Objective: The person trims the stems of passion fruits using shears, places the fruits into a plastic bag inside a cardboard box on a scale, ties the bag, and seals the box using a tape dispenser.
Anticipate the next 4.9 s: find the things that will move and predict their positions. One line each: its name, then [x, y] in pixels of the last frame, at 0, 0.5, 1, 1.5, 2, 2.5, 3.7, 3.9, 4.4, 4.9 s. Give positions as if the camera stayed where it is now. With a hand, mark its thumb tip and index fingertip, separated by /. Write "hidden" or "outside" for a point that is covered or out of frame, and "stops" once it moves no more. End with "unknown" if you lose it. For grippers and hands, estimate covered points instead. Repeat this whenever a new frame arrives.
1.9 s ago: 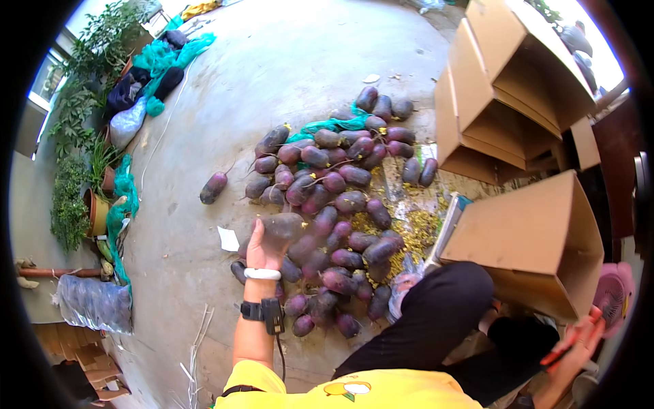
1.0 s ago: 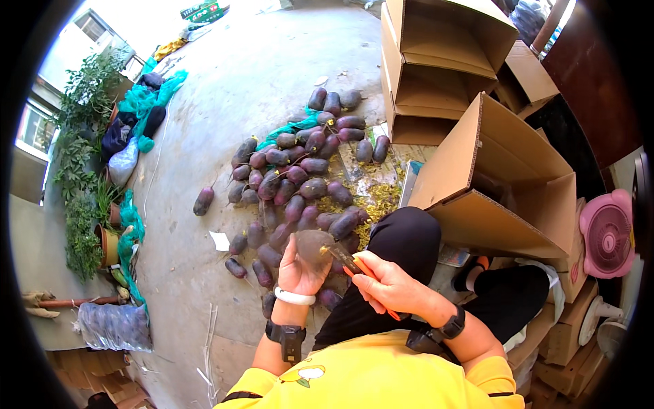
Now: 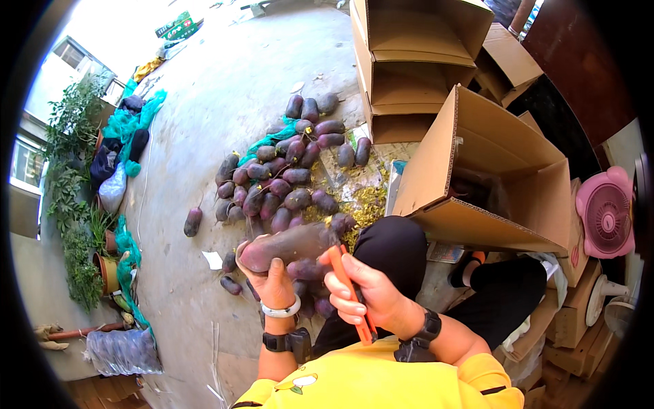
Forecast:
orange and black utility knife: [350, 288] [424, 257] [571, 253] [571, 260] [568, 262] [570, 254] hidden hidden [589, 262] [571, 270]
long purple radish: [288, 246] [274, 198] [525, 185] hidden hidden hidden hidden hidden hidden hidden
purple radish: [236, 214] [236, 214] [236, 214] [236, 214] [236, 214] [236, 214] [236, 214] [236, 214] [238, 214] [240, 239]
left hand: [279, 259]/[250, 241] [282, 221]/[215, 154] [511, 196]/[534, 178] [431, 228]/[431, 224] [523, 167]/[528, 149] [278, 254]/[273, 249] [270, 230]/[265, 225] [239, 226]/[234, 215] [244, 225]/[241, 214] [248, 252]/[242, 245]
right hand: [349, 254]/[324, 259] [427, 280]/[411, 231] [567, 250]/[575, 242] [570, 255]/[574, 249] [571, 253]/[580, 241] [576, 241]/[583, 231] [585, 243]/[595, 245] [588, 244]/[595, 248] [587, 247]/[595, 248] [584, 243]/[590, 236]

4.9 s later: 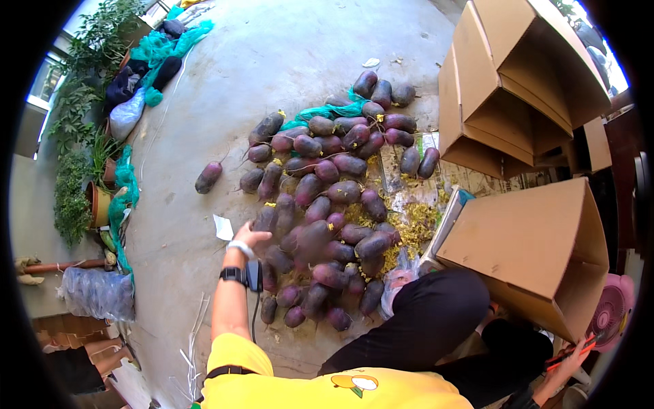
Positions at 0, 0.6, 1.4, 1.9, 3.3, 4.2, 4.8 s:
orange and black utility knife: [568, 355] [421, 369] [419, 363] [417, 363] [402, 330] [579, 346] [577, 351]
purple radish: [265, 221] [350, 339] [378, 353] [387, 327] [352, 298] [586, 281] [520, 268]
left hand: [269, 236]/[262, 223] [352, 335]/[350, 294] [358, 348]/[378, 312] [374, 321]/[374, 287] [336, 293]/[328, 267] [560, 287]/[565, 253] [498, 280]/[504, 262]
right hand: [587, 338]/[592, 333] [417, 372]/[411, 361] [413, 371]/[405, 365] [413, 354]/[396, 350] [407, 304]/[390, 305] [575, 337]/[583, 335] [576, 345]/[577, 341]

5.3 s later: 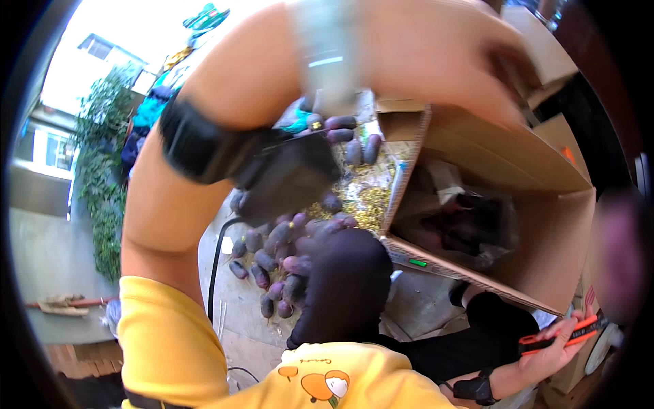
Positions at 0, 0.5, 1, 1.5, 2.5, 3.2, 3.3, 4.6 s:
orange and black utility knife: [564, 335] [330, 288] [284, 249] [273, 245] [281, 297] [295, 299] [296, 299] [285, 309]
purple radish: [246, 198] [246, 198] [246, 198] [251, 194] [233, 276] [247, 287] [248, 286] [257, 262]
left hand: [516, 123]/[531, 78] [256, 252]/[256, 248] [255, 205]/[244, 200] [262, 203]/[251, 203] [263, 286]/[253, 251] [266, 303]/[273, 265] [266, 303]/[273, 265] [279, 264]/[254, 243]
right hand: [573, 319]/[587, 307] [320, 303]/[321, 272] [273, 251]/[284, 238] [262, 247]/[272, 239] [276, 303]/[276, 295] [292, 311]/[297, 301] [292, 311]/[298, 303] [283, 282]/[271, 287]

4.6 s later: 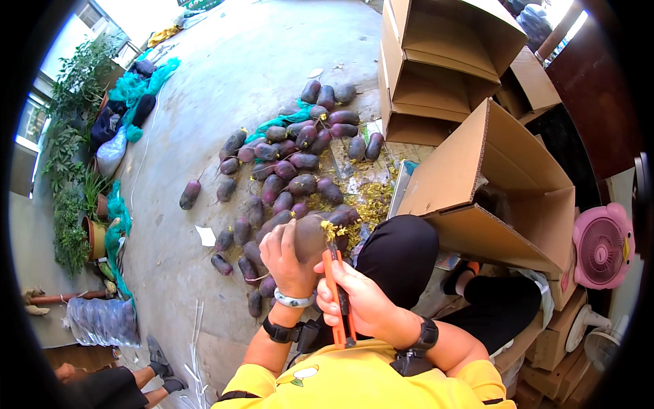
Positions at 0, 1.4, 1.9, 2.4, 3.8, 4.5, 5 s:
orange and black utility knife: [338, 291] [564, 284] [561, 282] [564, 263] [583, 272] [567, 265] [416, 305]
thick purple radish: [266, 151] [266, 151] [266, 151] [266, 151] [264, 148] [247, 205] [292, 273]
left hand: [313, 245]/[294, 220] [466, 224]/[460, 209] [541, 163]/[538, 137] [252, 209]/[248, 204] [255, 172]/[247, 151] [252, 226]/[253, 215] [309, 289]/[295, 249]
right hand: [337, 261]/[319, 268] [551, 274]/[563, 273] [563, 272]/[572, 268] [553, 251]/[568, 245] [568, 266]/[586, 263] [564, 259]/[571, 249] [424, 307]/[415, 297]

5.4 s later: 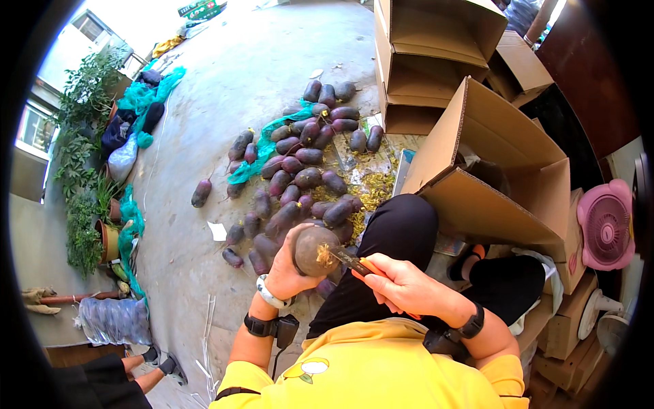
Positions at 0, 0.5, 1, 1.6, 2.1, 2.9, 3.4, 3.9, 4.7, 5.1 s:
orange and black utility knife: [368, 272] [370, 267] [376, 265] [350, 267] [337, 257] [572, 253] [568, 258] [571, 256] [564, 271] [559, 260]
thick purple radish: [315, 252] [320, 244] [323, 238] [320, 211] [311, 220] [553, 104] [504, 187] [495, 210] hidden hidden
left hand: [326, 277]/[313, 225] [329, 276]/[318, 224] [326, 272]/[323, 222] [327, 228]/[298, 204] [312, 233]/[303, 215] [479, 157]/[484, 82] [472, 199]/[469, 187] [467, 231]/[466, 211] [507, 112]/[504, 89] [282, 173]/[281, 165]
right hand: [369, 276]/[358, 273] [366, 270]/[358, 269] [367, 265]/[361, 267] [346, 237]/[334, 248] [338, 206]/[320, 218] [565, 242]/[574, 242] [555, 245]/[564, 251] [556, 243]/[565, 248] [574, 256]/[575, 254] [570, 245]/[570, 248]

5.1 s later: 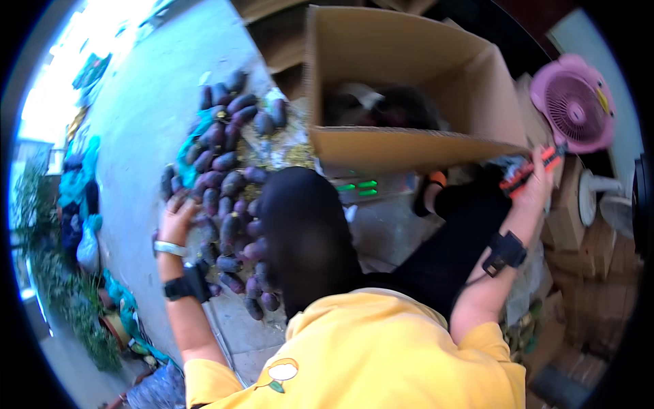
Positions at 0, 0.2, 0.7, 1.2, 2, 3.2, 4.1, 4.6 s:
orange and black utility knife: [531, 170] [535, 176] [542, 172] hidden hidden [562, 203] [280, 272] [275, 270]
large dark purple radish: [168, 182] [168, 182] [168, 182] [168, 182] [183, 194] [237, 257] [242, 274] [249, 281]
green mesh sack: [189, 146] [189, 146] [189, 146] [189, 146] [178, 151] [175, 167] stops
left hand: [195, 199]/[194, 189] [227, 234]/[226, 229] [203, 213]/[200, 211] [173, 204]/[166, 212] [184, 215]/[184, 218] [254, 262]/[234, 266] [267, 286]/[239, 249] [266, 298]/[253, 255]
right hand: [540, 149]/[541, 152] [542, 155]/[545, 153] [554, 154]/[550, 161] unknown

